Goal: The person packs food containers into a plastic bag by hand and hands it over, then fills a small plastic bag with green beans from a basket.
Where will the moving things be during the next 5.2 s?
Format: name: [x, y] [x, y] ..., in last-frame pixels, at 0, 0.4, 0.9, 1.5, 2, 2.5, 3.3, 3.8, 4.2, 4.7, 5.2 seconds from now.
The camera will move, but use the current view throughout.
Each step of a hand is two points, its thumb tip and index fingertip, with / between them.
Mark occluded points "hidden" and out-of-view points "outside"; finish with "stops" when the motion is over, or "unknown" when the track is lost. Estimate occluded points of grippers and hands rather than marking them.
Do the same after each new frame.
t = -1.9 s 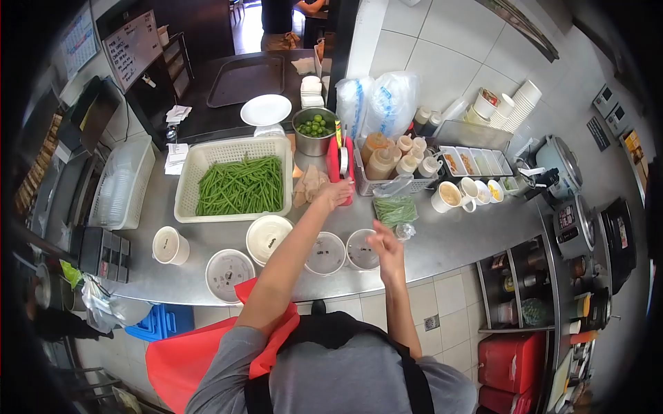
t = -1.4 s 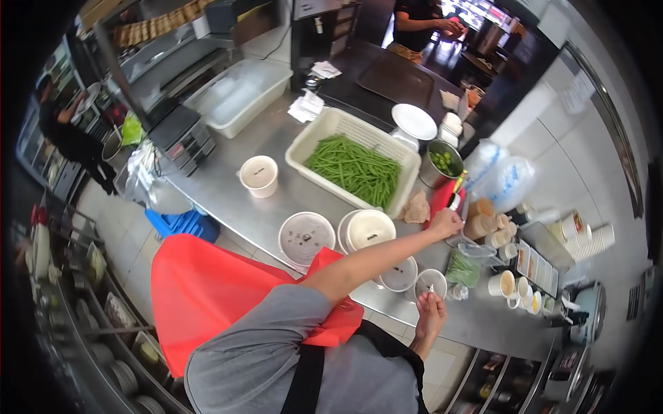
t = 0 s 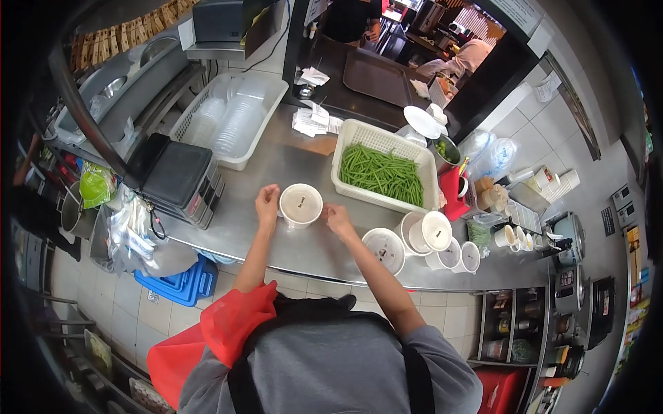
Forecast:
red carrier bag: [212, 333] [215, 322] [243, 294] [369, 285] [294, 300] [281, 294] [261, 311] [285, 324] [313, 282] [306, 259] [299, 281]
paper cup with beige lid: [300, 205] [293, 188] [290, 179] stops
left hand: [277, 189]/[276, 187] [268, 183]/[274, 183] [288, 159]/[268, 147] [364, 154]/[350, 138] [281, 158]/[284, 151] [214, 290]/[193, 250] [258, 382]/[249, 361] [232, 371]/[224, 351] [236, 368]/[236, 350] [210, 316]/[199, 299] [228, 306]/[215, 279]
right hand: [323, 209]/[319, 209] [311, 195]/[306, 197] [429, 221]/[419, 213] [388, 273]/[373, 267] [288, 243]/[282, 238] [260, 264]/[238, 239] [338, 207]/[329, 200] [382, 248]/[366, 242] [393, 247]/[376, 248] [356, 197]/[344, 204] [401, 263]/[404, 271]

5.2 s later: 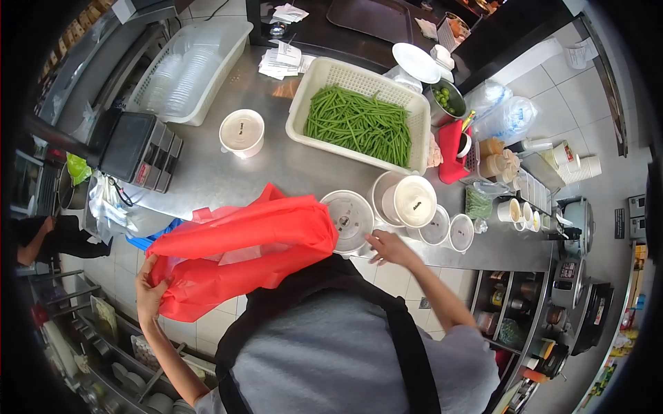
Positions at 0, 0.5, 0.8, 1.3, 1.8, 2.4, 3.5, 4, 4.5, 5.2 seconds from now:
red carrier bag: [243, 250] [225, 247] [226, 232] [261, 220] [252, 218] [292, 219] [287, 213] stops
large lidded bowl of dark-speckled food: [346, 220] [363, 238] [350, 233] [259, 223] [293, 207] [317, 224] [310, 194] stops
large lidded bowl of pinkish food: [387, 199] [387, 199] [387, 199] [387, 199] [387, 199] [387, 199] [387, 199] [387, 199] [398, 201] [411, 251]
paper cup with cream-white lid: [413, 201] [413, 201] [413, 201] [413, 201] [413, 201] [413, 201] [413, 202] [426, 211] [274, 94] [256, 90]
left hand: [169, 280]/[158, 252] [146, 266]/[143, 230] [172, 243]/[180, 193] [246, 195]/[261, 154] [225, 222]/[231, 209] [249, 222]/[265, 203] [242, 230]/[254, 221] [334, 236]/[347, 202] [254, 100]/[268, 98] [239, 91]/[232, 88]
right hand: [366, 237]/[372, 245] [394, 247]/[387, 235] [401, 234]/[388, 208] [277, 218]/[280, 215] [324, 197]/[323, 188] [350, 220]/[354, 212] [388, 196]/[403, 190] [438, 228]/[431, 231] [411, 221]/[410, 227] [427, 277]/[423, 286]

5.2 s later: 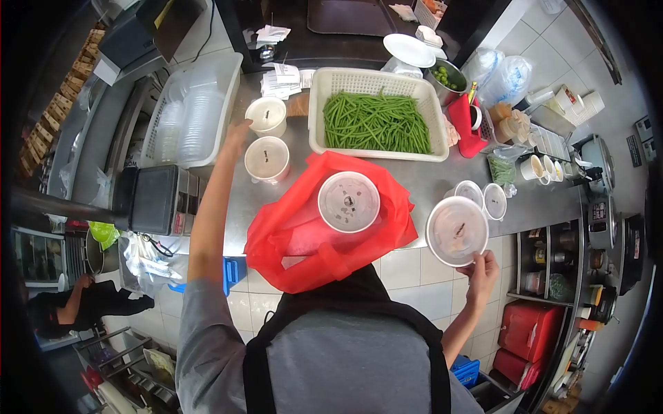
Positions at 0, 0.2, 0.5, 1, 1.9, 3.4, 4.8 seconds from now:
large lidded bowl of pinkish food: [457, 231] [426, 217] [295, 230] [286, 215] [302, 222] stops
paper cup with cream-white lid: [266, 117] [266, 117] [266, 117] [266, 117] [266, 117] [266, 117] [343, 196]
paper cup with beige lid: [267, 159] [267, 159] [267, 159] [267, 159] [267, 159] [267, 159] [291, 215]
small lidded cup of dark food: [494, 202] [494, 202] [494, 202] [494, 202] [490, 202] [259, 147] [259, 147]
left hand: [251, 121]/[241, 119] [269, 211]/[276, 184] [251, 241]/[250, 217] [309, 238]/[313, 200] [450, 219]/[457, 198] [252, 170]/[240, 158] [303, 248]/[290, 174]
right hand: [477, 252]/[475, 260] [456, 239]/[451, 238] [328, 236]/[329, 238] [335, 227]/[336, 219] [501, 209]/[499, 210] [302, 124]/[304, 114] [355, 238]/[319, 173]

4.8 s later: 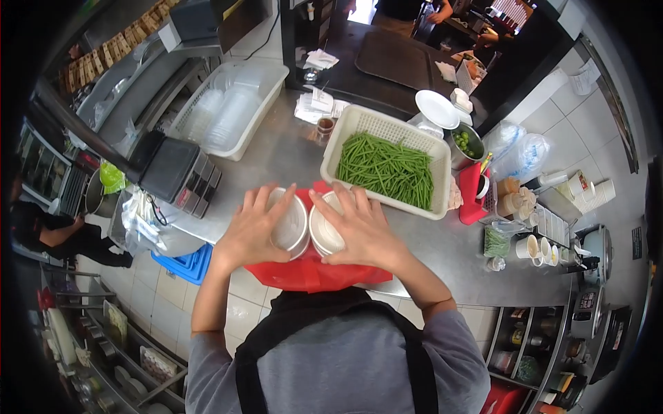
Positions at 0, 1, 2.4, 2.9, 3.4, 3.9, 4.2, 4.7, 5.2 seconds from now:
red carrier bag: [316, 259] [308, 246] [288, 193] stops
paper cup with cream-white lid: [334, 223] [264, 142] stops
paper cup with beige lid: [282, 223] [230, 181] stops
small clear plastic bag: [495, 264] [495, 264] [508, 264] [437, 261] [411, 258] [423, 247] [418, 258] [416, 260] [433, 248]
left hand: [283, 254]/[292, 187] [251, 226]/[258, 221] [367, 226]/[337, 206] [434, 266]/[445, 251] [413, 260]/[412, 253] [407, 257]/[408, 251] [406, 259]/[412, 254] [407, 264]/[414, 251] [411, 264]/[415, 247]
right hand: [331, 261]/[316, 194] [367, 233]/[354, 228] [501, 258]/[510, 258] [432, 265]/[438, 257] [414, 258]/[415, 257] [438, 243]/[435, 244] [419, 272]/[419, 266] [421, 275]/[425, 267] [441, 251]/[438, 248]

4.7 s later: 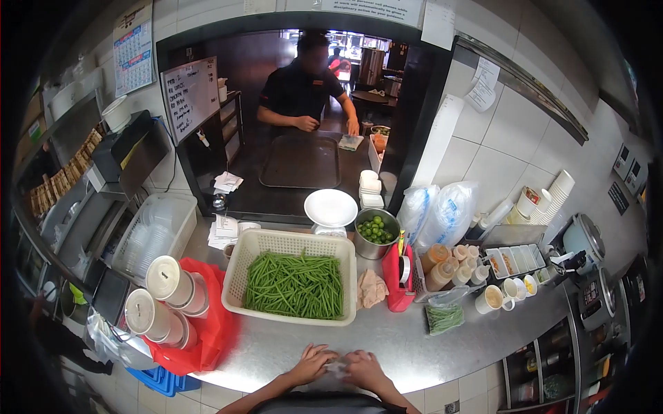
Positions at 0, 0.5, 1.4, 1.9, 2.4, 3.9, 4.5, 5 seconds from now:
small clear plastic bag: [337, 366] [343, 354] [339, 341] [339, 360] [333, 362] [334, 358] [335, 355] [319, 361]
left hand: [330, 371]/[335, 357] [334, 370]/[335, 353] [333, 371]/[332, 349] [340, 369]/[338, 345] [335, 367]/[336, 346] [333, 367]/[333, 349] [332, 369]/[326, 346] [309, 350]/[313, 348]
right hand: [343, 381]/[347, 371] [341, 361]/[338, 358] [328, 363]/[332, 353] [337, 359]/[335, 347] [334, 363]/[333, 351] [325, 364]/[327, 352] [359, 341]/[358, 329] [332, 361]/[331, 351]

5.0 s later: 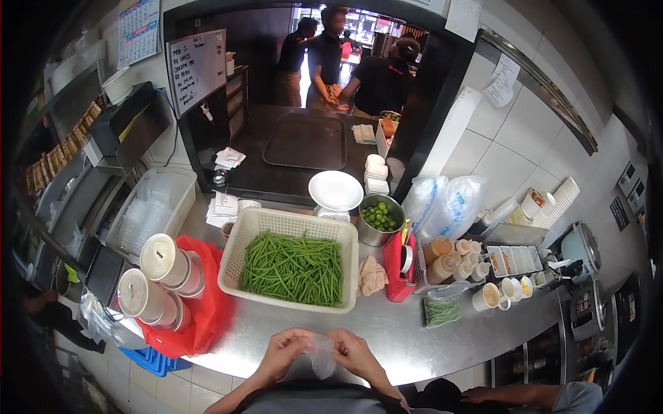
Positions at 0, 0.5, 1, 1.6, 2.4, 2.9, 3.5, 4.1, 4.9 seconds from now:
small clear plastic bag: [320, 354] [328, 356] [316, 351] [307, 352] [305, 349] [301, 351] [301, 353] [287, 356] [286, 335]
small cup of brown sauce: [228, 230] [228, 230] [228, 230] [228, 230] [228, 230] [228, 230] [222, 231] [268, 342] [284, 338]
left hand: [307, 339]/[312, 337] [299, 354]/[305, 352] [295, 343]/[301, 343] [288, 345]/[292, 343] [296, 354]/[299, 338] [287, 356]/[292, 337] [287, 360]/[298, 345] [277, 352]/[285, 340] [283, 348]/[291, 322]
right hand: [330, 351]/[329, 341] [343, 341]/[339, 334] [335, 351]/[334, 350] [320, 353]/[317, 352] [300, 351]/[301, 347] [286, 339]/[286, 334] [225, 240]/[219, 225] [277, 351]/[265, 335] [293, 342]/[292, 330]

